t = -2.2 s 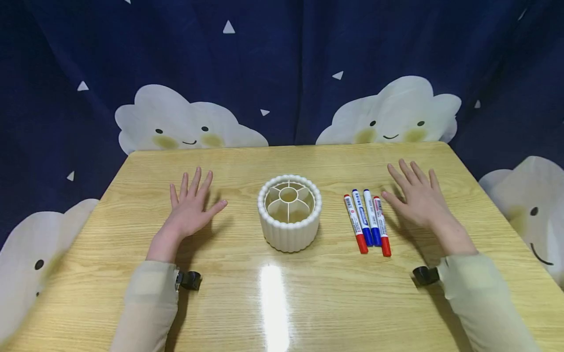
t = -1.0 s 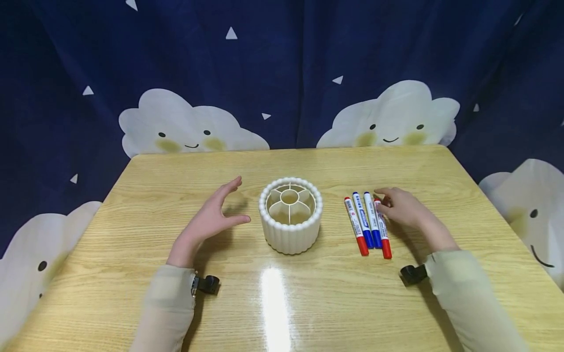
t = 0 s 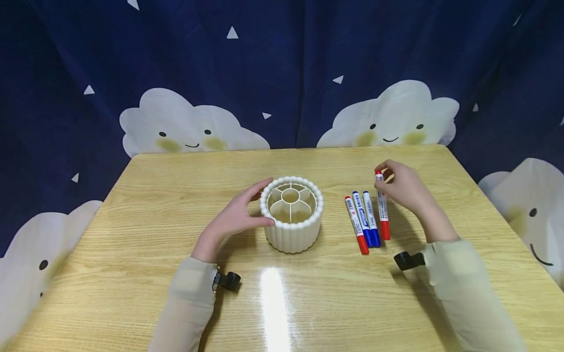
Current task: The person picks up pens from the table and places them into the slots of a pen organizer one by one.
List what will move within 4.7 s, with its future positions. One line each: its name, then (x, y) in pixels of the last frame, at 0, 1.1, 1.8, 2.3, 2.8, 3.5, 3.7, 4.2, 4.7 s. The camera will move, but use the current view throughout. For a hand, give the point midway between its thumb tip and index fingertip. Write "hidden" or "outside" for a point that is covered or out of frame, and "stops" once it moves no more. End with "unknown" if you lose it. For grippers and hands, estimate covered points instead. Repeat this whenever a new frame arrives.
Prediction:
red-capped whiteboard marker: (382, 205) (334, 158) (310, 161) (304, 177) (301, 187) (303, 182) stops
right hand: (378, 177) (343, 131) (318, 137) (307, 161) (302, 179) (331, 168) (345, 172) (363, 187) (367, 193)

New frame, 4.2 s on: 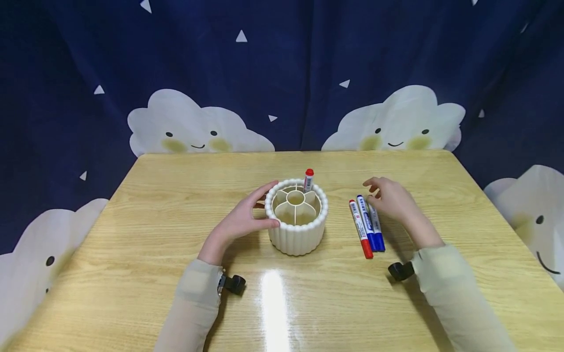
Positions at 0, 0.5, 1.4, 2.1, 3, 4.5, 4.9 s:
blue-capped whiteboard marker: (375, 223) (376, 223) (383, 222) (377, 199) (348, 172) (315, 199) (318, 198)
right hand: (368, 190) (372, 197) (378, 194) (379, 171) (357, 142) (318, 188) (330, 179)

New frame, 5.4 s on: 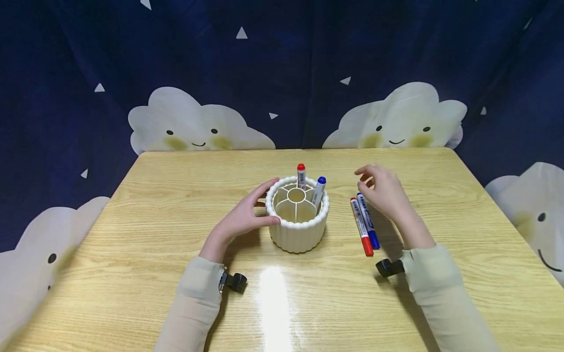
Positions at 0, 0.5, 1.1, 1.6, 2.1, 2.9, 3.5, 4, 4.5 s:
blue marker with blue lettering: (368, 221) (368, 221) (369, 221) (373, 213) (364, 199) (346, 186) (321, 181) (310, 193) (307, 203)
right hand: (360, 178) (363, 192) (363, 197) (370, 186) (365, 169) (351, 155) (328, 155) (315, 172) (309, 189)

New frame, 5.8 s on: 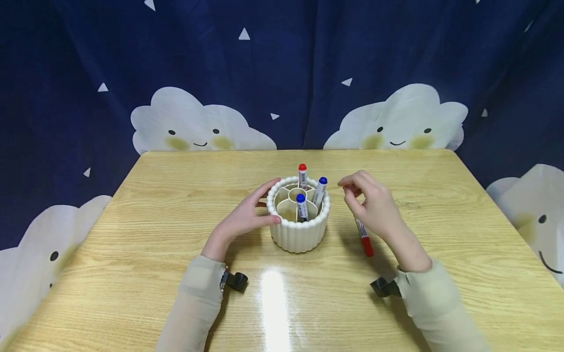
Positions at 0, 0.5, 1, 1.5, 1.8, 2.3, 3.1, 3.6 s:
red-capped whiteboard marker: (361, 229) (361, 229) (361, 226) (362, 225) (363, 220) (355, 198) (312, 169) (291, 186)
right hand: (347, 187) (353, 195) (353, 203) (355, 201) (356, 193) (352, 175) (321, 143) (297, 163)

